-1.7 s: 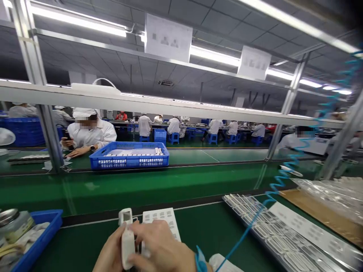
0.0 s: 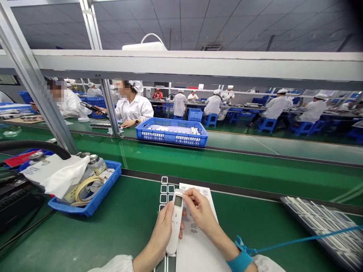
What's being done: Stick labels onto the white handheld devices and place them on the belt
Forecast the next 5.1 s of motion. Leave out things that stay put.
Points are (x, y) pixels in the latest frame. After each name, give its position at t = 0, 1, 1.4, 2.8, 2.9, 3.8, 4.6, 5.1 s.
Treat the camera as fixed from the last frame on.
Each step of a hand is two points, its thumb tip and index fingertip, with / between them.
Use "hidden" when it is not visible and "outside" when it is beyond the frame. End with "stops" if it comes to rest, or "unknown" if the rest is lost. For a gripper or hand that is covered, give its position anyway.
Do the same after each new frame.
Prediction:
white handheld thermometer: (175, 222) (177, 216) (177, 215) (178, 222) (179, 222) (180, 226) (175, 225) (182, 181)
white frame sticker: (179, 200) (180, 201) (180, 201) (181, 202) (182, 202) (182, 203) (179, 204) (191, 181)
small clear printed label: hidden (194, 228) (194, 228) (181, 200) (181, 201) (181, 202) hidden hidden
left hand: (174, 199)/(184, 213) (185, 205)/(184, 205) (184, 205)/(183, 205) (185, 219)/(184, 208) (186, 219)/(185, 210) (185, 207)/(184, 210) (184, 202)/(185, 210) (160, 175)/(163, 177)
right hand: (183, 194)/(185, 202) (202, 216)/(196, 220) (200, 222)/(197, 226) (184, 198)/(185, 203) (185, 197)/(185, 202) (185, 196)/(184, 202) (183, 196)/(179, 195) (192, 185)/(194, 182)

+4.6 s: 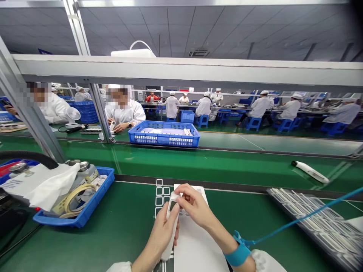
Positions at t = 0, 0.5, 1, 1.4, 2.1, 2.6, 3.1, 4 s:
white handheld thermometer: (170, 224) (176, 182) (183, 159) (169, 155) stops
white handheld thermometer: (310, 172) (310, 172) (310, 172) (310, 172) (310, 172) (310, 172) (256, 157) (171, 191)
clear sheet of white frame stickers: (162, 219) (162, 219) (164, 215) (162, 215) (161, 215) (160, 202) (162, 233) (162, 233)
white frame sticker: (172, 204) (184, 181) (184, 159) (170, 155) stops
white frame sticker: (159, 182) (159, 182) (159, 182) (158, 180) (157, 180) (225, 163) (267, 159) (184, 188)
left hand: (179, 202)/(180, 210) (154, 178)/(158, 180) (157, 178)/(158, 180) (157, 173)/(157, 175) (158, 174)/(157, 177) (159, 174)/(157, 175) (156, 172)/(155, 172) (169, 182)/(179, 191)
right hand: (178, 197)/(174, 196) (186, 185)/(188, 182) (186, 164)/(188, 161) (164, 176)/(162, 179) (164, 176)/(163, 180) (230, 162)/(228, 164) (266, 172)/(267, 163) (190, 193)/(188, 195)

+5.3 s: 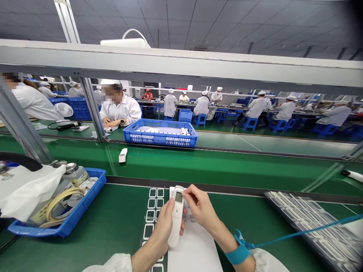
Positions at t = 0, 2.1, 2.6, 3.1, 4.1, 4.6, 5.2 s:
white handheld thermometer: (176, 217) hidden hidden hidden (160, 201) (161, 202) (167, 206)
white frame sticker: (179, 196) hidden hidden hidden (169, 185) stops
small clear printed label: hidden hidden hidden hidden hidden (175, 216) (177, 197)
right hand: (184, 192)/(187, 200) (178, 210)/(177, 214) (179, 211)/(178, 215) (180, 211)/(177, 217) (181, 212)/(178, 215) (179, 213)/(176, 217) (178, 195)/(181, 200)

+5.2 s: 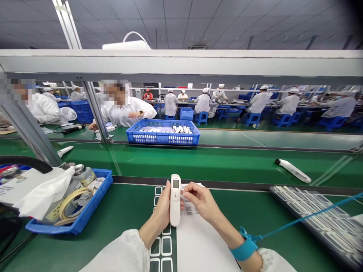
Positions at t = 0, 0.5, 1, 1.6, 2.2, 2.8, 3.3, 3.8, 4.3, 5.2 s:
white handheld thermometer: (175, 200) (184, 203) (191, 209) (190, 209) (189, 210) (189, 210) (188, 215) (176, 197) (186, 160) (163, 159)
clear sheet of white frame stickers: (162, 237) (162, 237) (162, 237) (162, 237) (162, 237) (162, 237) (162, 237) (162, 237) (162, 220) (156, 222)
white frame sticker: (176, 184) (185, 186) (193, 190) (191, 190) (190, 191) (190, 191) (189, 196) (183, 189) (187, 162) (164, 159)
small clear printed label: (183, 193) (190, 188) (188, 191) (187, 192) (187, 193) (185, 193) hidden hidden hidden hidden
left hand: (171, 180)/(183, 188) (183, 196)/(186, 192) (190, 207)/(193, 198) (189, 207)/(192, 199) (189, 203)/(191, 197) (190, 195)/(190, 197) (189, 193)/(191, 203) (171, 180)/(174, 194) (159, 172)/(157, 177) (158, 170)/(154, 176)
right hand: (184, 192)/(186, 197) (192, 190)/(194, 195) (189, 188)/(191, 194) (188, 188)/(190, 194) (188, 189)/(190, 195) (189, 189)/(188, 194) (191, 187)/(186, 190) (190, 197)/(185, 189) (190, 166)/(191, 163) (173, 180)/(169, 182)

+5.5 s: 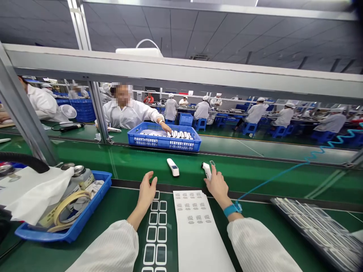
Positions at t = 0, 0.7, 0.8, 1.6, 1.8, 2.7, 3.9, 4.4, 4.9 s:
white handheld thermometer: (208, 172) (189, 204) (188, 206) (197, 213) (199, 214) (197, 215) (189, 214) stops
white frame sticker: (213, 164) (191, 195) (185, 203) (198, 193) (195, 196) (194, 197) (185, 196) stops
small clear printed label: hidden hidden hidden hidden hidden hidden (199, 217) (199, 216) (198, 207)
left hand: (157, 176)/(155, 174) (183, 188)/(187, 196) (181, 188)/(188, 196) (188, 194)/(196, 202) (191, 194)/(199, 203) (199, 199)/(200, 208) (193, 201)/(189, 201) (195, 210)/(188, 200) (195, 213)/(190, 202)
right hand: (208, 178)/(211, 166) (187, 223)/(178, 208) (195, 210)/(190, 206) (204, 187)/(205, 194) (201, 189)/(203, 197) (201, 191)/(197, 186) (203, 213)/(202, 216) (203, 213)/(200, 217) (201, 207)/(203, 209)

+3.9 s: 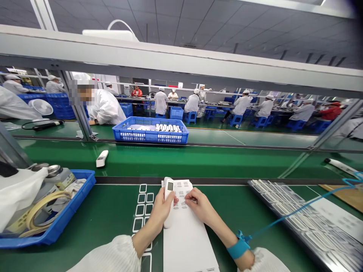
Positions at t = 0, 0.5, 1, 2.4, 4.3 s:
white handheld thermometer: (168, 202) (169, 202) (169, 202) (172, 206) (176, 157)
clear sheet of white frame stickers: (142, 225) (142, 225) (142, 225) (142, 225) (146, 210)
white frame sticker: (170, 186) (170, 186) (170, 185) (174, 189) (177, 158)
small clear printed label: (184, 204) (184, 203) (181, 195) (174, 188) hidden
left hand: (177, 190)/(174, 191) (179, 198)/(173, 189) (179, 201)/(175, 191) (180, 199)/(179, 194) (142, 174)/(141, 178)
right hand: (188, 199)/(187, 202) (188, 200)/(185, 204) (184, 194)/(187, 196) (176, 184)/(177, 188) (177, 159)/(180, 158)

